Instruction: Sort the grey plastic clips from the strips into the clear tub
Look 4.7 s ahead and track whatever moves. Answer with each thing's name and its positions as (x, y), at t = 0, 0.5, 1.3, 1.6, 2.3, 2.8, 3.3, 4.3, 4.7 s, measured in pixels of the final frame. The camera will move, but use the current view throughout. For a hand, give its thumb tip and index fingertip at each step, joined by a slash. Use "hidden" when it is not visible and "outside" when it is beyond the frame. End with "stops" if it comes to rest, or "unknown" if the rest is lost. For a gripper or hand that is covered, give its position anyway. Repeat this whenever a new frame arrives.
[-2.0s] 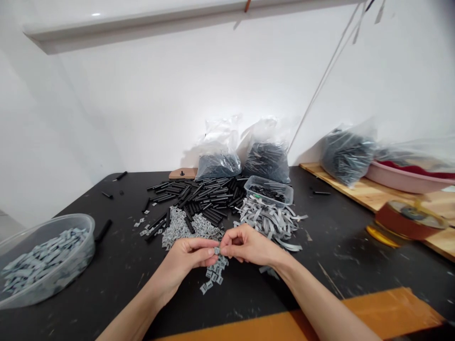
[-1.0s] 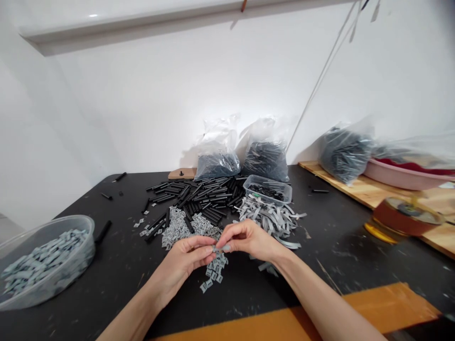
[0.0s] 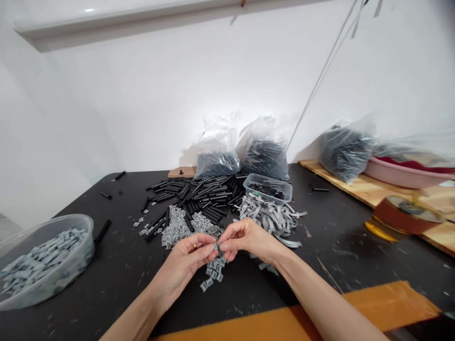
small grey plastic clip: (216, 247) (215, 246) (220, 254) (218, 254) (203, 239) (200, 240) (214, 239) (215, 245) (214, 245)
short grey strip: (218, 248) (217, 247) (220, 255) (219, 255) (209, 241) (207, 241) (215, 241) (215, 245) (214, 245)
left hand: (214, 246)/(215, 241) (213, 246)/(214, 241) (219, 252)/(222, 250) (217, 250)/(218, 249) (202, 235)/(202, 230) (212, 241)/(217, 236) (215, 244)/(214, 245) (214, 245)/(216, 240) (215, 247)/(215, 244)
right hand: (223, 248)/(219, 246) (223, 248)/(219, 245) (224, 257)/(222, 253) (220, 255)/(222, 252) (222, 246)/(222, 248) (219, 245)/(218, 246) (219, 241)/(209, 235) (217, 248)/(219, 240) (215, 250)/(217, 237)

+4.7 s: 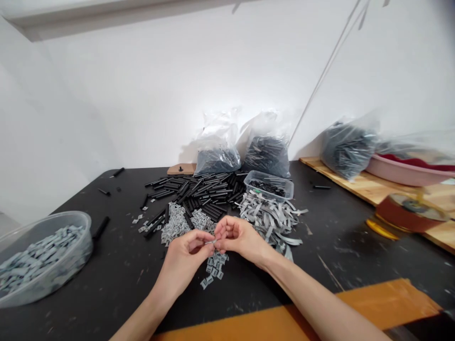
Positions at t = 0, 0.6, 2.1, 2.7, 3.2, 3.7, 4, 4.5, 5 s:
small grey plastic clip: (204, 283) (204, 283) (204, 283) (204, 283) (204, 283) (204, 283) (207, 261) (212, 231) (213, 238)
short grey strip: hidden hidden hidden hidden hidden (240, 220) (236, 225) (220, 232) (214, 238)
left hand: (216, 245)/(216, 241) (215, 243)/(217, 239) (216, 243)/(215, 240) (213, 238)/(211, 237) (192, 231)/(194, 228) (173, 257)/(172, 249) (204, 284)/(205, 290) (212, 232)/(211, 225) (213, 239)/(214, 234)
right hand: (215, 248)/(217, 235) (218, 243)/(219, 229) (219, 249)/(226, 235) (215, 239)/(213, 237) (228, 231)/(229, 228) (253, 217)/(250, 220) (243, 219)/(241, 220) (224, 230)/(226, 230) (217, 237)/(217, 239)

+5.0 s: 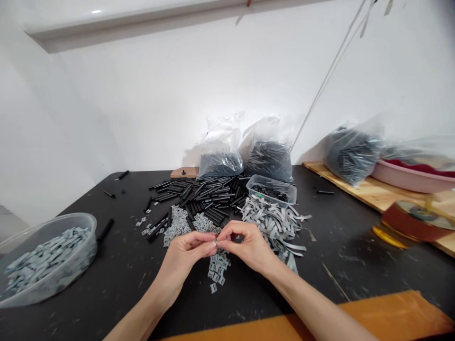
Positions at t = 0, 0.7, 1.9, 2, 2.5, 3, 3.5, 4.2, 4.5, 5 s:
small grey plastic clip: (215, 242) (215, 242) (216, 252) (217, 254) (219, 257) (219, 258) (218, 255) (207, 243) (215, 244) (215, 247)
short grey strip: (216, 242) (216, 242) (218, 252) (218, 254) (220, 258) (220, 259) (219, 256) (211, 244) (215, 245) (215, 248)
left hand: (215, 244)/(216, 239) (216, 246)/(213, 239) (217, 250)/(216, 244) (217, 252)/(216, 246) (220, 255)/(215, 252) (220, 255)/(216, 253) (219, 254)/(216, 250) (208, 239)/(203, 241) (206, 234)/(211, 237) (213, 243)/(210, 238)
right hand: (219, 242)/(219, 243) (219, 242)/(219, 237) (228, 254)/(221, 254) (228, 257)/(223, 259) (225, 257)/(224, 255) (224, 259)/(223, 257) (220, 257)/(220, 251) (216, 255)/(220, 250) (216, 253)/(218, 249) (219, 254)/(216, 249)

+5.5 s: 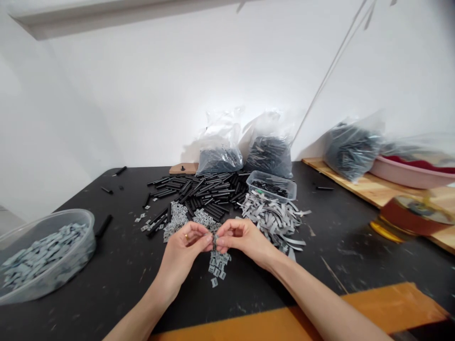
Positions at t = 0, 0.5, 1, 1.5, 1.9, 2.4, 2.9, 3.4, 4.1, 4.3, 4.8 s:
small grey plastic clip: (214, 240) (215, 239) (217, 241) (218, 241) (219, 241) (218, 243) (220, 243) (216, 249) (209, 234) stops
left hand: (213, 235)/(208, 235) (214, 235)/(210, 236) (216, 240)/(215, 236) (219, 241)/(221, 240) (218, 242)/(219, 236) (216, 238)/(215, 237) (217, 245)/(216, 246) (216, 244)/(214, 253) (206, 232)/(206, 241) (208, 232)/(207, 242) (211, 232)/(211, 238)
right hand: (218, 243)/(218, 239) (218, 240)/(220, 234) (219, 243)/(221, 229) (221, 245)/(221, 231) (222, 245)/(225, 232) (223, 246)/(227, 233) (223, 248)/(231, 232) (218, 255)/(223, 240) (214, 241)/(209, 237) (214, 235)/(211, 239) (214, 235)/(219, 239)

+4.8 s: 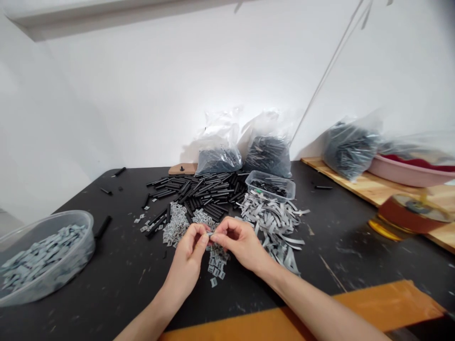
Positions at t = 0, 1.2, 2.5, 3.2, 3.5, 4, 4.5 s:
small grey plastic clip: hidden hidden (214, 234) (215, 239) (216, 239) (215, 240) (215, 246)
short grey strip: hidden (237, 224) (217, 235) (217, 240) (217, 240) (217, 241) (216, 246)
right hand: (213, 235)/(218, 239) (248, 219)/(242, 222) (220, 235)/(216, 228) (218, 239)/(217, 225) (220, 241)/(217, 227) (222, 242)/(218, 228) (221, 248)/(217, 230)

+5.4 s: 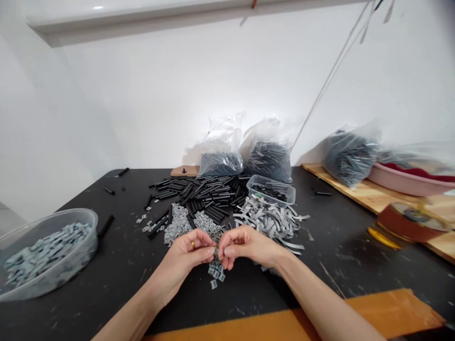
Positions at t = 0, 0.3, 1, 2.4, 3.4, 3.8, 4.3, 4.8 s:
small grey plastic clip: (216, 251) (216, 250) (219, 253) (213, 240) (215, 242) stops
short grey strip: (217, 253) (218, 251) (220, 254) (215, 241) (216, 243) (216, 243) (212, 240) (212, 244)
left hand: (216, 249)/(212, 246) (217, 251)/(210, 247) (220, 250)/(207, 251) (216, 244)/(217, 243) (214, 242)/(214, 240) (216, 243)/(215, 242) (218, 244)/(218, 238) (218, 245)/(218, 243)
right hand: (226, 252)/(220, 255) (224, 254)/(221, 251) (223, 256)/(223, 252) (219, 249)/(220, 246) (219, 247)/(221, 241) (217, 247)/(221, 237) (220, 241)/(221, 231) (220, 246)/(220, 234)

